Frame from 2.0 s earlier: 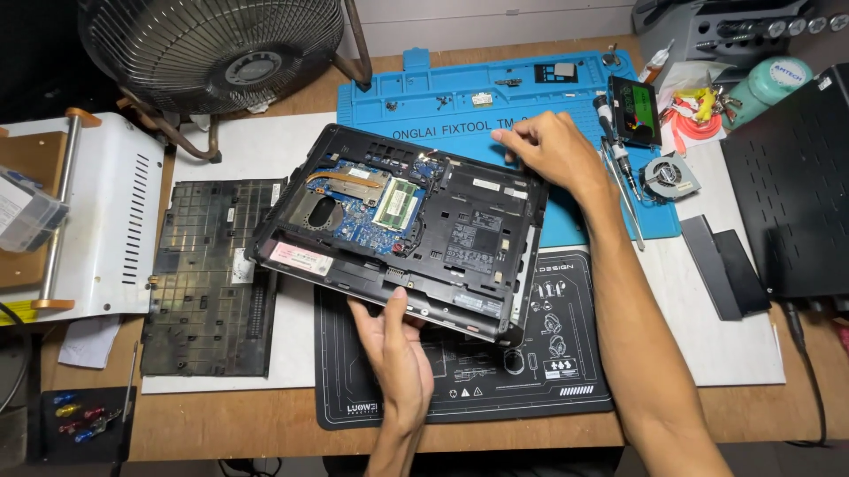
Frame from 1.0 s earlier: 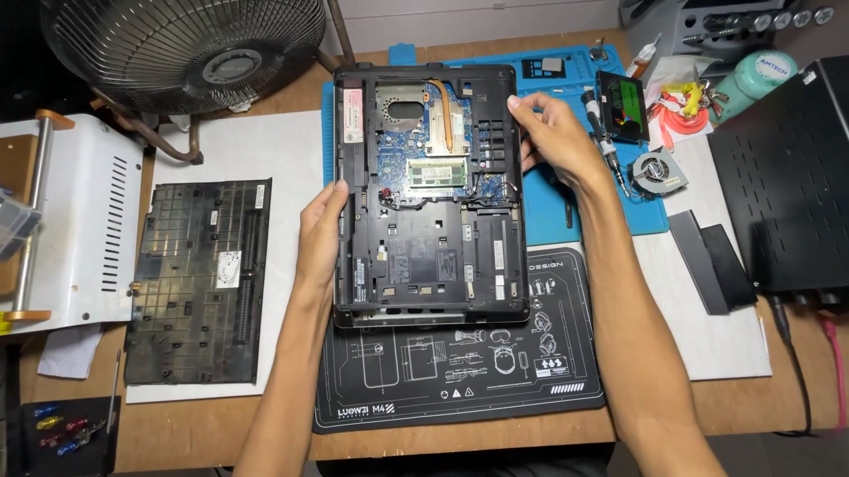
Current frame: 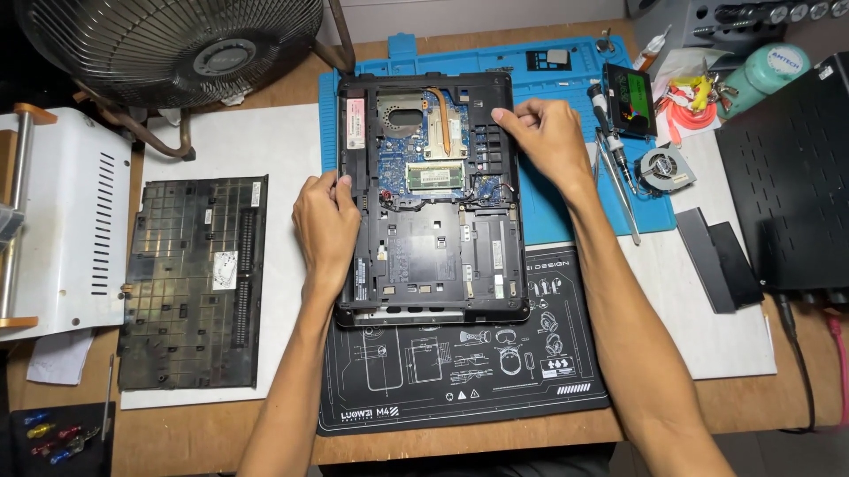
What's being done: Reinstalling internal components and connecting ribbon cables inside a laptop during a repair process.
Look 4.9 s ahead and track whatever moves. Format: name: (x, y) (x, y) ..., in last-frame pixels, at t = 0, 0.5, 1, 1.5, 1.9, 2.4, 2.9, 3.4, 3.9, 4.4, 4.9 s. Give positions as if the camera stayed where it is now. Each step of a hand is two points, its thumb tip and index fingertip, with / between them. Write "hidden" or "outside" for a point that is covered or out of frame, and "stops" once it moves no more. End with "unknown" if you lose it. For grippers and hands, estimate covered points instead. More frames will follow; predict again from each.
thin black internal cable: (487, 204) (487, 204) (486, 207) (478, 200) (476, 201) (475, 199) (474, 199) (471, 197) (473, 193) (478, 191) (481, 201)
left hand: (340, 181)/(344, 179) (349, 182)/(342, 173) (452, 192)/(461, 199) (444, 196)/(456, 207) (447, 198)/(457, 211) (449, 199)/(458, 214) (449, 198)/(457, 213) (444, 201)/(457, 211) (448, 202)/(460, 209) (449, 201)/(470, 201) (439, 197)/(458, 196)
right hand: (499, 120)/(512, 124) (497, 116)/(509, 118) (506, 173)/(526, 190) (485, 197)/(490, 197) (484, 194)/(486, 193) (480, 188)/(477, 187) (479, 187)/(478, 189) (480, 185)/(474, 185) (478, 180)/(477, 177) (481, 179)/(481, 179) (490, 194)/(498, 193)

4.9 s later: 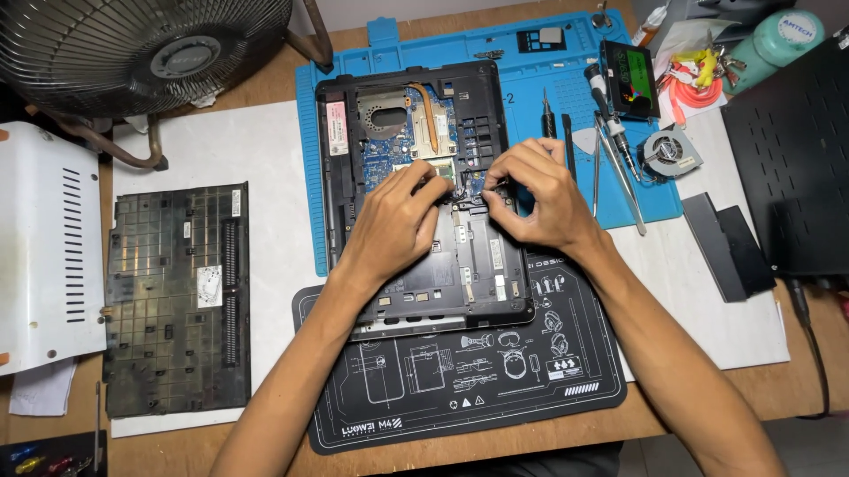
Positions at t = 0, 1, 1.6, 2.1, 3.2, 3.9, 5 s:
left hand: (429, 199)/(449, 196) (433, 200)/(444, 212) stops
right hand: (482, 193)/(491, 191) (474, 189)/(469, 179) (485, 183)/(472, 170) (474, 173)/(470, 174) (487, 194)/(467, 163) (472, 194)/(474, 162) (473, 174)/(475, 170)

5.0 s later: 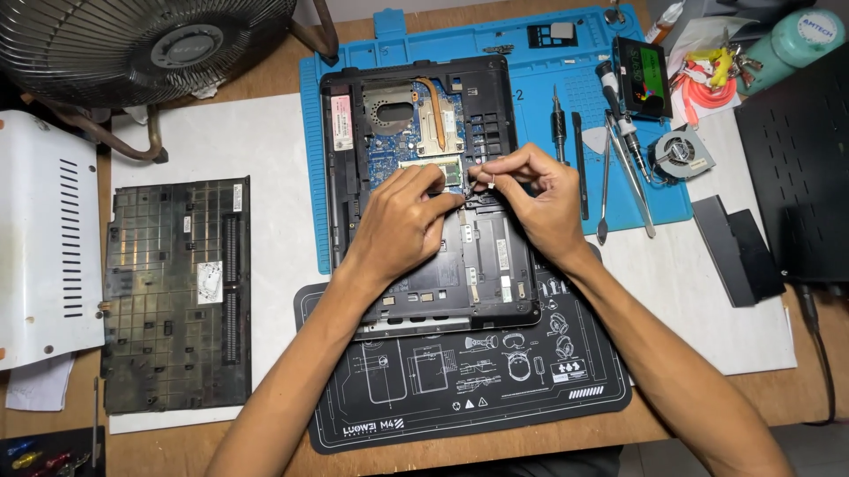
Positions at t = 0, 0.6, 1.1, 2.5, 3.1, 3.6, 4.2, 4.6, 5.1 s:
right hand: (483, 172)/(485, 168) (486, 177)/(486, 166) (481, 190)/(475, 177) (478, 191)/(473, 183) (476, 192)/(467, 176) (479, 188)/(472, 182) (475, 181)/(473, 178) (471, 174)/(472, 168) (471, 175)/(472, 168)

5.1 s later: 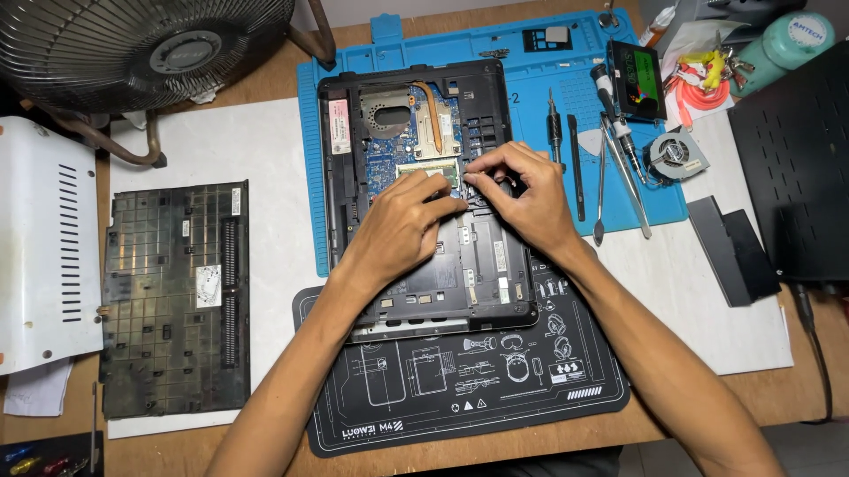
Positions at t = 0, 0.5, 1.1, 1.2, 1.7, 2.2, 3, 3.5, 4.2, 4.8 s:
right hand: (467, 177)/(468, 171) (468, 175)/(467, 170) (469, 175)/(468, 171) (469, 175)/(468, 171) (470, 175)/(468, 171) (479, 183)/(471, 168) (475, 185)/(473, 170) (473, 182)/(475, 159) (487, 185)/(475, 178) (485, 192)/(481, 173)

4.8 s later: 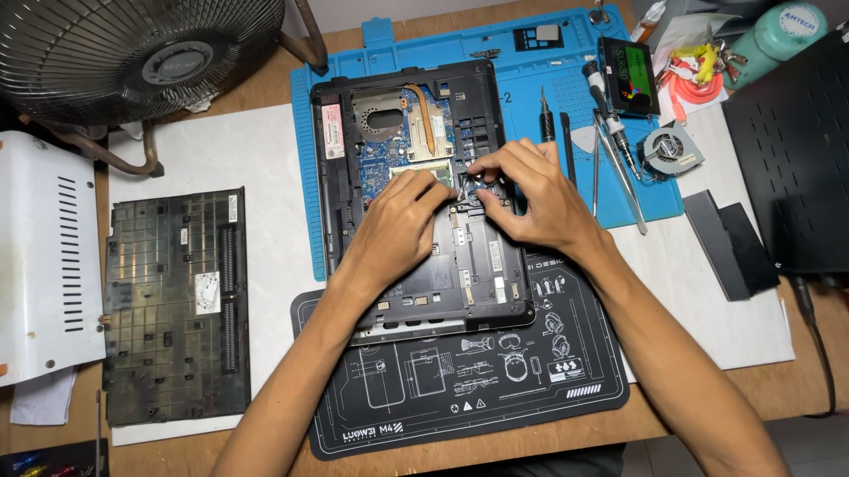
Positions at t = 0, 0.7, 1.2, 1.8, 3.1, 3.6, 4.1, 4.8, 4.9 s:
thin black internal cable: (468, 192) (486, 195) (484, 199) (486, 196) (481, 201) stops
left hand: (432, 199)/(451, 205) (439, 203)/(462, 199) (439, 204)/(466, 194) (437, 206)/(466, 197) (458, 213)/(469, 205) stops
right hand: (479, 193)/(474, 173) (506, 183)/(501, 166) (498, 190)/(495, 189) (498, 190)/(491, 177) (485, 195)/(489, 191) (486, 193)/(492, 189) (485, 195)/(492, 196) (490, 199)/(490, 198) (492, 200)/(492, 192)

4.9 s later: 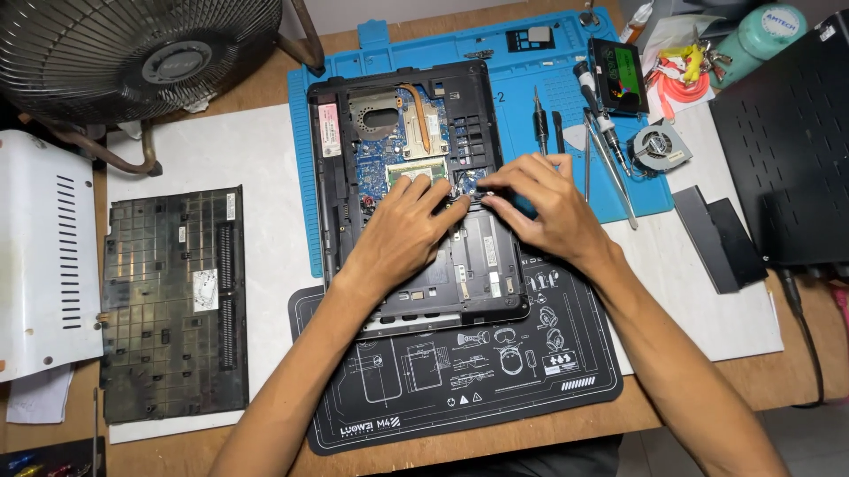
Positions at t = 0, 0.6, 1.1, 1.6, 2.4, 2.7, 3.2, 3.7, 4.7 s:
metal tweezers: (612, 172) (612, 172) (612, 172) (612, 172) (612, 172) (603, 148) (597, 148) (597, 162) (533, 217)
left hand: (453, 214)/(464, 203) (450, 213)/(467, 203) (446, 214)/(467, 204) (444, 216)/(468, 203) (444, 214)/(468, 200) (446, 215)/(469, 205) (447, 216)/(471, 203) (447, 216)/(476, 201) (456, 224)/(479, 213)
right hand: (484, 196)/(484, 189) (491, 189)/(490, 187) (487, 201)/(487, 200) (485, 207)/(483, 198) (597, 147)/(614, 138) (608, 166)/(617, 144) (602, 160)/(604, 147) (599, 170)/(609, 160) (538, 226)/(530, 213)

